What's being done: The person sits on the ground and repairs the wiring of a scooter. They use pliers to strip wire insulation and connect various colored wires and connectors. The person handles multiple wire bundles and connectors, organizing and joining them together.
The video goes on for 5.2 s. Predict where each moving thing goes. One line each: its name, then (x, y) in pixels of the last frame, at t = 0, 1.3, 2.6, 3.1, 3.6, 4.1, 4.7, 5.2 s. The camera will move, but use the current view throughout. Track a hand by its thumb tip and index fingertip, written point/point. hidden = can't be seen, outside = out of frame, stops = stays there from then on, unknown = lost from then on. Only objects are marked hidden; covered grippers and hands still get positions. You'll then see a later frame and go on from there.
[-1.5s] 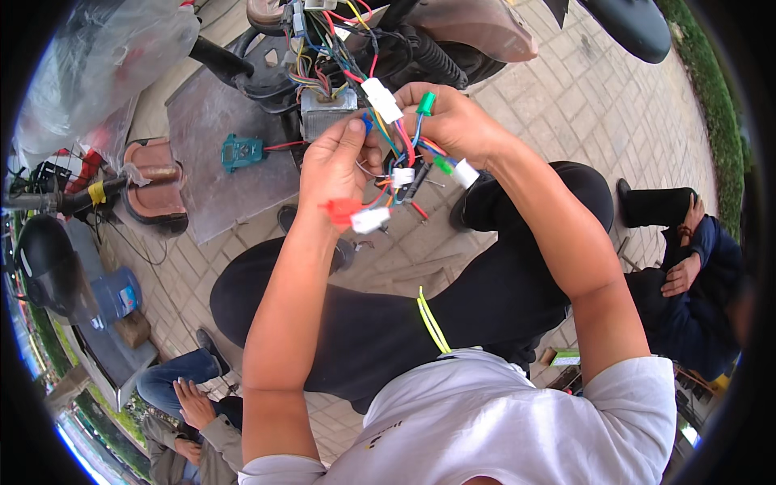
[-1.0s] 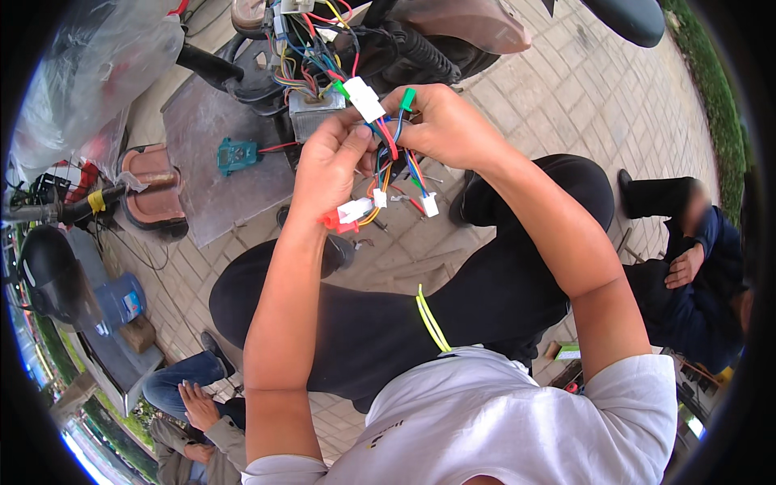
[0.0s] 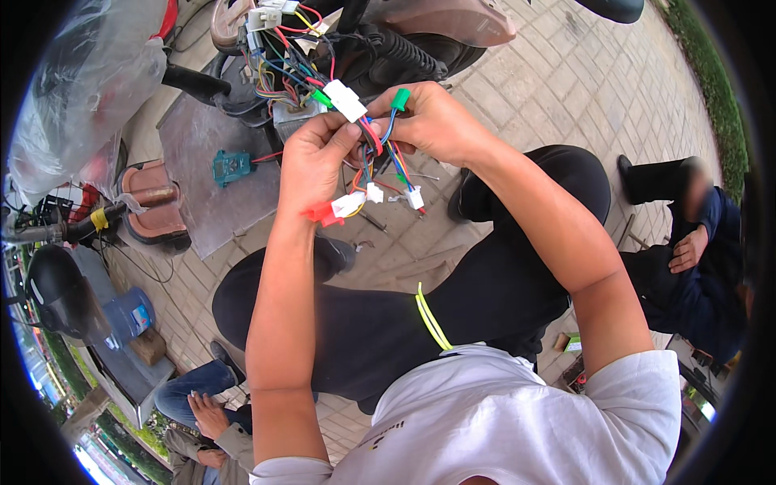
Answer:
multicolored wiring harness with plastic connectors: (366, 130) (364, 134) (372, 121) (364, 123) (360, 125) (349, 124) (367, 124) (414, 93)
left hand: (353, 126)/(357, 121) (349, 111)/(363, 119) (346, 120)/(349, 109) (341, 118)/(347, 109) (335, 111)/(345, 103) (335, 113)/(338, 102) (348, 107)/(353, 106) (390, 99)/(395, 97)
right hand: (370, 130)/(367, 126) (371, 132)/(361, 120) (367, 114)/(361, 109) (364, 117)/(354, 109) (364, 113)/(355, 103) (363, 117)/(358, 106) (379, 112)/(369, 103) (423, 83)/(415, 77)

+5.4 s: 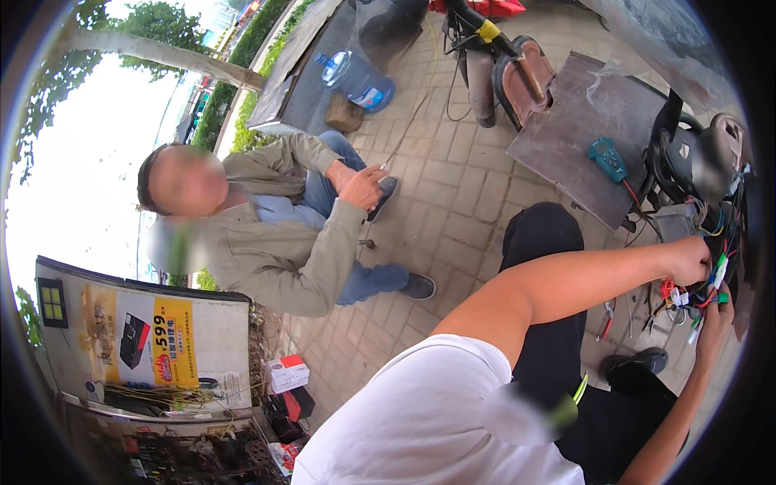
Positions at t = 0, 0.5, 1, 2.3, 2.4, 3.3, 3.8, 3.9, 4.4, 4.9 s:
multicolored wiring harness with plastic connectors: (711, 286) (709, 291) (697, 283) (696, 279) (697, 279) (700, 292) (700, 283) (700, 286) (698, 293) (698, 271)
left hand: (702, 276)/(702, 276) (702, 289)/(704, 278) (695, 272)/(698, 265) (695, 267)/(697, 263) (697, 268)/(700, 264) (698, 275)/(700, 268) (694, 268)/(700, 262) (696, 270)/(702, 264) (696, 278)/(700, 275) (694, 257)/(700, 243)
right hand: (713, 290)/(713, 279) (714, 294)/(715, 281) (703, 284)/(703, 273) (701, 277)/(700, 267) (703, 278)/(702, 267) (707, 283)/(706, 278) (705, 283)/(704, 281) (706, 283)/(706, 281) (705, 285)/(703, 281) (703, 274)/(700, 268)

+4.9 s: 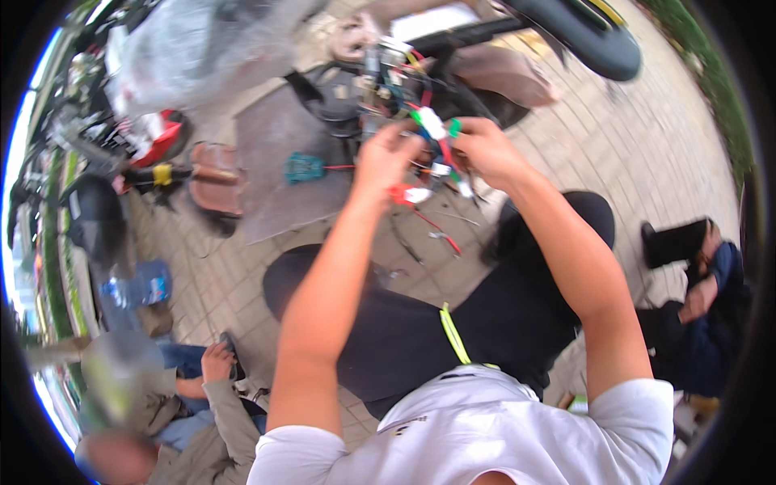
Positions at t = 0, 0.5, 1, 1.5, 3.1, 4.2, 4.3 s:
multicolored wiring harness with plastic connectors: (438, 143) (427, 149) (442, 149) (444, 150) (435, 149) (440, 161) (441, 161)
left hand: (419, 143)/(418, 127) (410, 163)/(408, 143) (402, 159)/(405, 152) (408, 158)/(411, 151) (427, 178)/(437, 184) (434, 148)/(442, 146) (435, 147)/(445, 146)
right hand: (444, 138)/(436, 140) (454, 146)/(444, 136) (456, 160)/(444, 152) (488, 162)/(467, 147) (484, 142)/(470, 132) (447, 155)/(452, 162) (447, 155)/(453, 162)

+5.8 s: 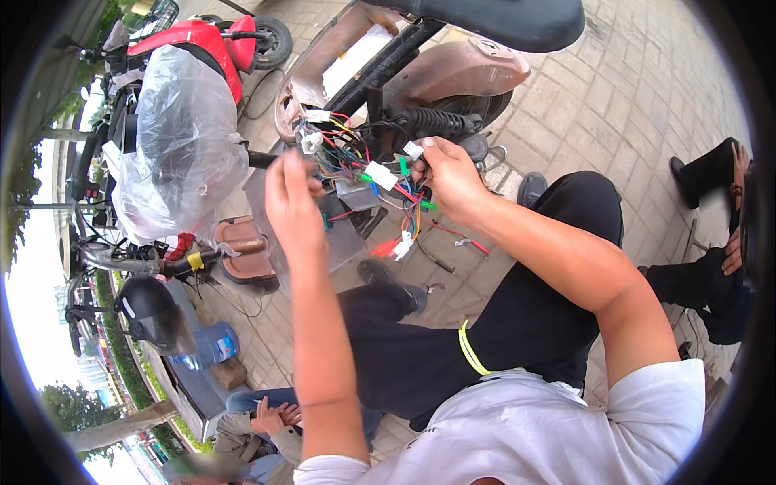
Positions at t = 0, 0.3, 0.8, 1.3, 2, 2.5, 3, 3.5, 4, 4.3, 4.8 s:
multicolored wiring harness with plastic connectors: (398, 190) (389, 194) (382, 200) (394, 191) (391, 188) (387, 195) (383, 195) (396, 178) (410, 171) stops
left hand: (291, 159)/(300, 153) (303, 131)/(309, 131) (313, 137)/(319, 121) (324, 129)/(326, 127) (329, 129)/(333, 129) (328, 133)/(339, 130) (328, 134)/(344, 129) (321, 199)/(335, 193) (376, 204)/(404, 198) (371, 202)/(394, 211) (393, 212)/(413, 221)
right hand: (423, 138)/(408, 153) (397, 166)/(378, 167) (380, 179)/(376, 167) (369, 165)/(370, 156) (370, 150)/(375, 146) (359, 161)/(364, 166) (352, 159)/(358, 165) (377, 125)/(373, 134) (404, 132)/(404, 137) (429, 156)/(435, 151) (426, 190)/(431, 174)

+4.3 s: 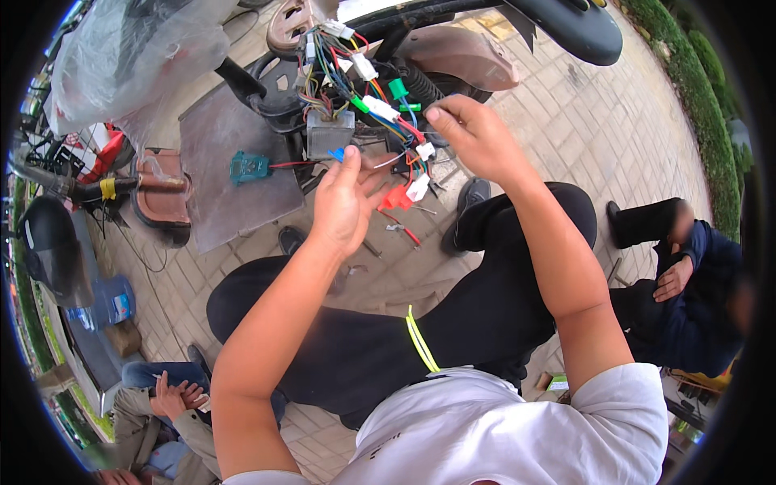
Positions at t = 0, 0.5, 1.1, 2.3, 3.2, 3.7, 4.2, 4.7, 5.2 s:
multicolored wiring harness with plastic connectors: (400, 125) (403, 124) (403, 126) (424, 103) (400, 122) (386, 139) (388, 137) (381, 137) (375, 137)
left hand: (349, 146)/(369, 163) (374, 161)/(389, 179) (344, 155)/(359, 157) (321, 113)/(324, 99) (323, 143)/(325, 135) (345, 157)/(351, 149) (337, 152)/(359, 148) (360, 161)/(364, 146) (371, 166)/(370, 154)
right hand: (430, 115)/(431, 115) (415, 149)/(422, 136) (416, 141)/(418, 138) (434, 101)/(425, 98) (412, 148)/(417, 96) (418, 127)/(410, 108) (422, 122)/(414, 117) (413, 130)/(406, 130) (401, 138)/(394, 134)

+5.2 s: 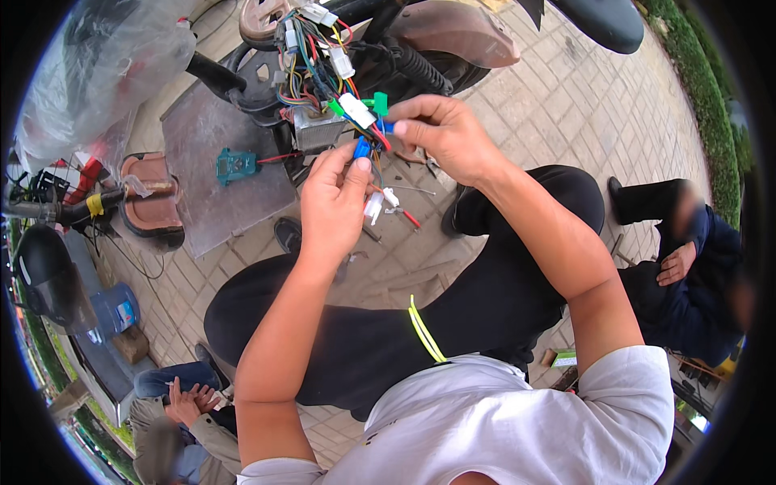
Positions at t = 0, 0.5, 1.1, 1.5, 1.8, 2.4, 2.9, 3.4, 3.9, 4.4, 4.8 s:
left hand: (366, 159)/(363, 144) (373, 179)/(372, 161) (382, 184)/(384, 162) (390, 186)/(395, 165) (399, 178)/(400, 158) (395, 169)/(397, 148) (395, 171)/(396, 150) unknown
right hand: (397, 126)/(389, 121) (412, 179)/(404, 170) (413, 169)/(402, 160) (412, 172)/(402, 153) (413, 159)/(402, 150) (418, 157)/(407, 148) (417, 159)/(411, 152) unknown

